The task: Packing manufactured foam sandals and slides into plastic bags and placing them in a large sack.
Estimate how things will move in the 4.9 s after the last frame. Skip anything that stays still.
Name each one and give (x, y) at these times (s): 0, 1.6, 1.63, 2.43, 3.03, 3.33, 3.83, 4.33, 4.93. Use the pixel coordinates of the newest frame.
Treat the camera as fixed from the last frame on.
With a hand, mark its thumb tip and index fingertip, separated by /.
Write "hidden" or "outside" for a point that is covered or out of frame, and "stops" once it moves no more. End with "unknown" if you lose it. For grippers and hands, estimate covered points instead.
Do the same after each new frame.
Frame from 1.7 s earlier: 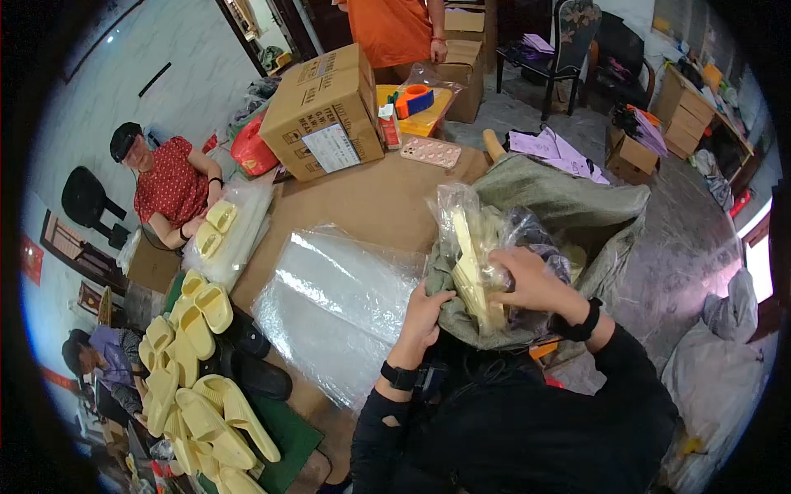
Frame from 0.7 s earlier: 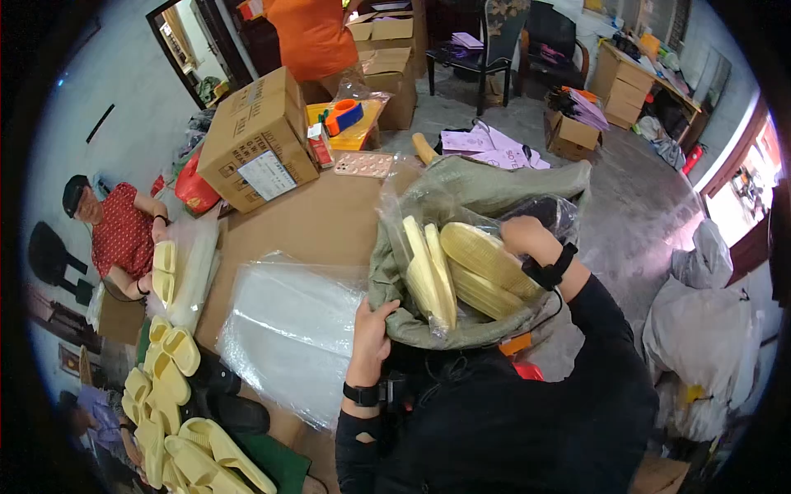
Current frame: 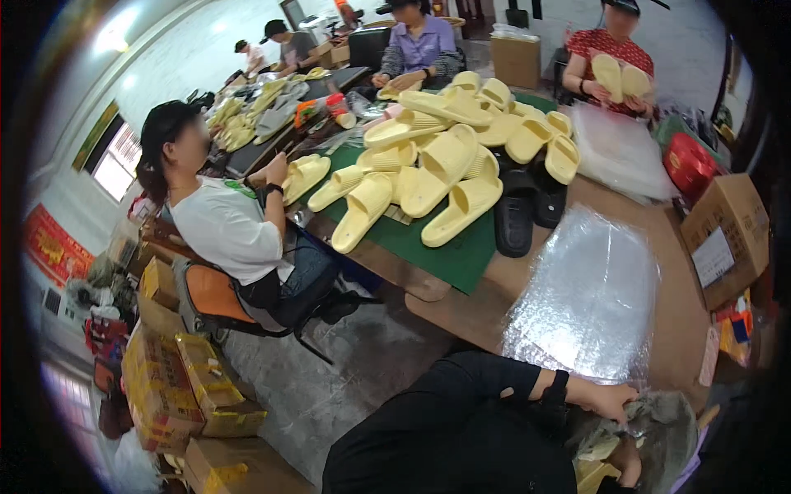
large green woven sack: (649, 445) (675, 431) stops
pair of yellow foam slides: (361, 204) (391, 152) (396, 141) (443, 158) (445, 146) (467, 132) (691, 273) (691, 313) (683, 343)
yellow foam slide: (439, 169) (439, 169) (439, 169) (544, 162) (547, 167) stops
left hand: (619, 420)/(632, 403) (414, 135)/(412, 130) (422, 126)/(421, 121) (516, 183)/(516, 154) (453, 152)/(440, 142) (455, 165)/(437, 139) (593, 299)/(600, 277) (587, 372)/(603, 343) (544, 304)/(548, 290)
right hand: (617, 440)/(627, 424) (560, 383)/(544, 369) (559, 384)/(543, 370) (559, 387)/(546, 372) (560, 389)/(550, 373) (629, 334)/(626, 299) (692, 307)/(707, 277) (707, 326)/(706, 308) (705, 352)/(721, 332)

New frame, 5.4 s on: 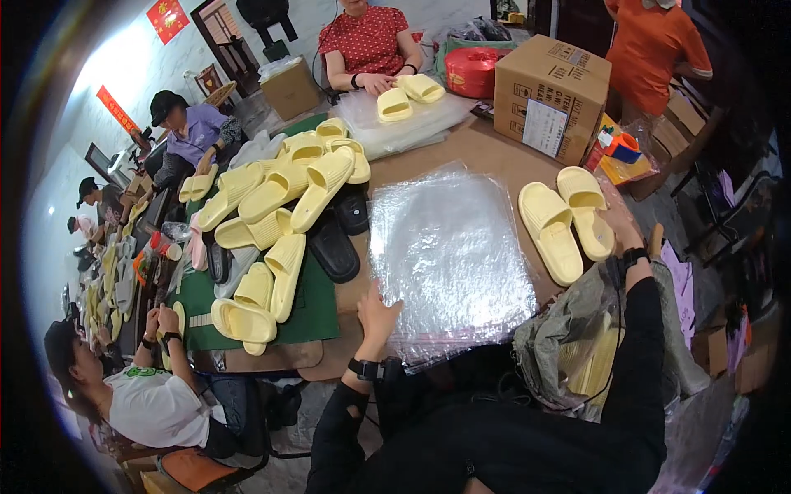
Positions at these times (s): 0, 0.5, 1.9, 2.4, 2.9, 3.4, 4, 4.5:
pair of yellow foam slides: (566, 222) (558, 224) (477, 349) (483, 311) (477, 271) (471, 237) (444, 236) (446, 242)
clear plastic bag: (450, 262) (450, 262) (449, 236) (447, 231) (452, 228) (456, 235) (439, 246) (441, 251)
left hand: (404, 304)/(380, 279) (406, 279)/(372, 261) (421, 293)/(427, 268) (419, 286)/(419, 264) (452, 300)/(467, 282) (441, 313)/(435, 275) (437, 308)/(434, 272) (448, 309)/(445, 270)
right hand: (597, 211)/(600, 184) (565, 227)/(564, 230) (516, 360)/(491, 348) (498, 321)/(493, 312) (474, 293)/(481, 288) (468, 260)/(472, 244) (486, 315)/(473, 287) (475, 315)/(461, 259)

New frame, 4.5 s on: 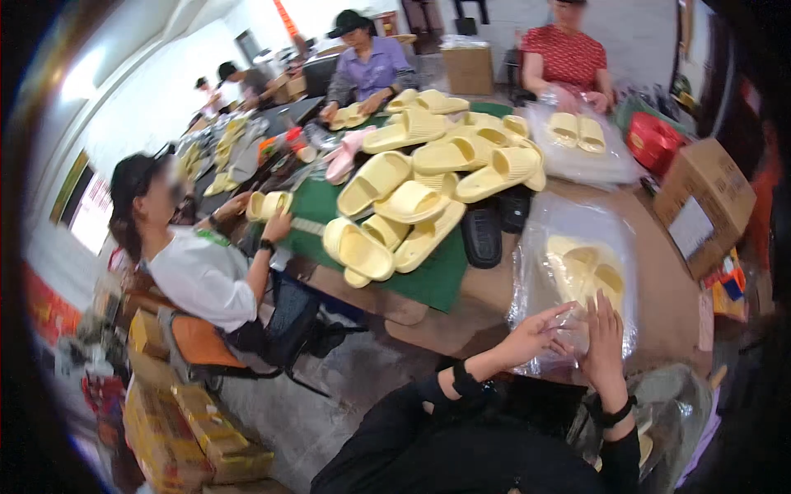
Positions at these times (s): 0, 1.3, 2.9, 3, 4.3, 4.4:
pair of yellow foam slides: (583, 278) (670, 303) stops
clear plastic bag: (577, 284) (671, 311) stops
pair of yellow foam slides: (393, 191) (393, 191) (404, 189) (403, 183) (580, 316) (578, 314)
left hand: (557, 336)/(570, 302) (531, 347)/(541, 329) (415, 178)/(410, 176) (414, 171)/(410, 168) (555, 333)/(562, 307) (537, 327)/(545, 296)
right hand: (569, 353)/(589, 299) (683, 348)/(679, 339) (566, 351)/(567, 333) (566, 353)/(568, 334) (603, 341)/(618, 333) (597, 346)/(619, 331)

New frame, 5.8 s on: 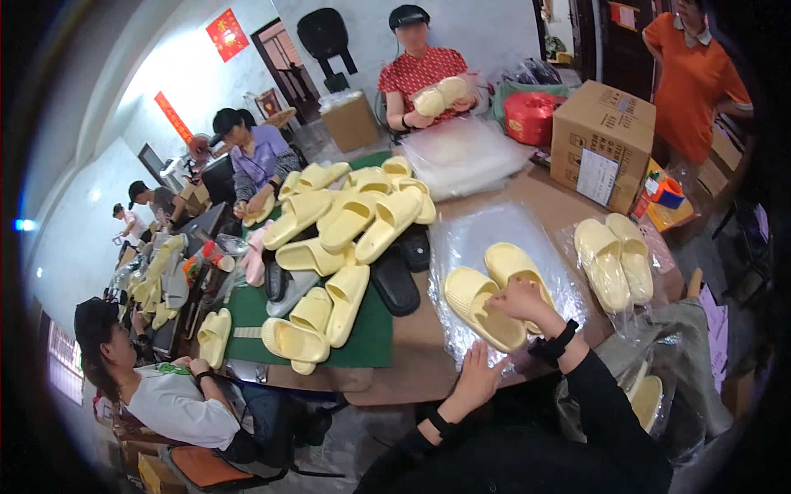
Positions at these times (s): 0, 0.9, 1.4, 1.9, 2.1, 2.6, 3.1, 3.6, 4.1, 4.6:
pair of yellow foam slides: (501, 296) (512, 363) (534, 388) (545, 350) (545, 347) (535, 315) (530, 273) (510, 292) (515, 297) (511, 301)
clear plastic bag: (501, 266) (501, 276) (501, 280) (495, 278) (495, 278) (509, 293) (527, 275) (508, 285) (507, 295) (506, 301)
left hand: (495, 372)/(509, 354) (495, 364)/(502, 347) (487, 363)/(485, 339) (488, 341)/(491, 327) (498, 347)/(505, 333) (522, 371)/(536, 363) (524, 400)/(537, 394) (499, 354)/(469, 324) (506, 367)/(512, 351) (509, 359)/(507, 347)
right hand: (488, 307)/(493, 300) (532, 380)/(510, 358) (561, 395)/(543, 391) (552, 362)/(553, 352) (551, 359)/(555, 351) (535, 344)/(543, 329) (524, 303)/(530, 285) (502, 313)/(516, 299) (502, 318)/(505, 289) (528, 362)/(539, 317)

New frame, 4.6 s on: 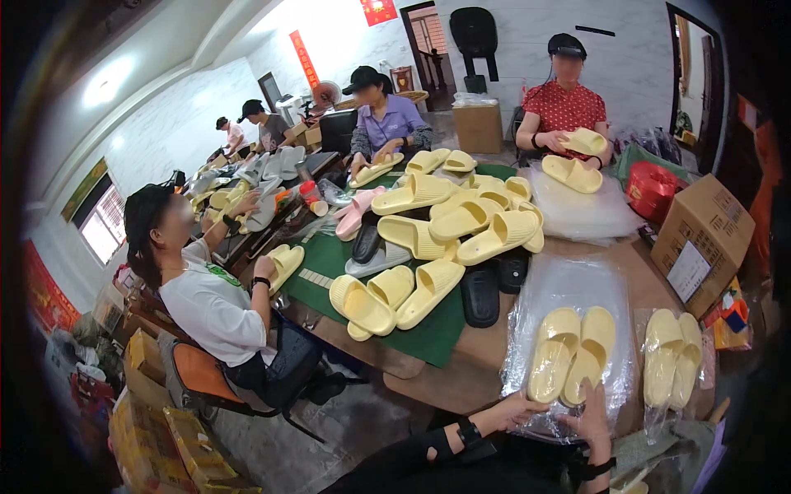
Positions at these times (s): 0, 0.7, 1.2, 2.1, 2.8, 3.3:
pair of yellow foam slides: (572, 354) (569, 351) (569, 345) (568, 359) (635, 329) (676, 329)
clear plastic bag: (569, 352) (570, 348) (571, 348) (569, 361) (632, 345) (671, 342)
left hand: (546, 406)/(548, 395) (540, 406)/(541, 406) (536, 400)/(537, 400) (542, 415)/(545, 420) (533, 415)/(537, 401) (533, 420)/(539, 401)
right hand: (559, 417)/(588, 380) (566, 403)/(588, 382) (546, 423)/(548, 424) (541, 408)/(531, 409) (615, 377)/(618, 362) (678, 363)/(664, 347)

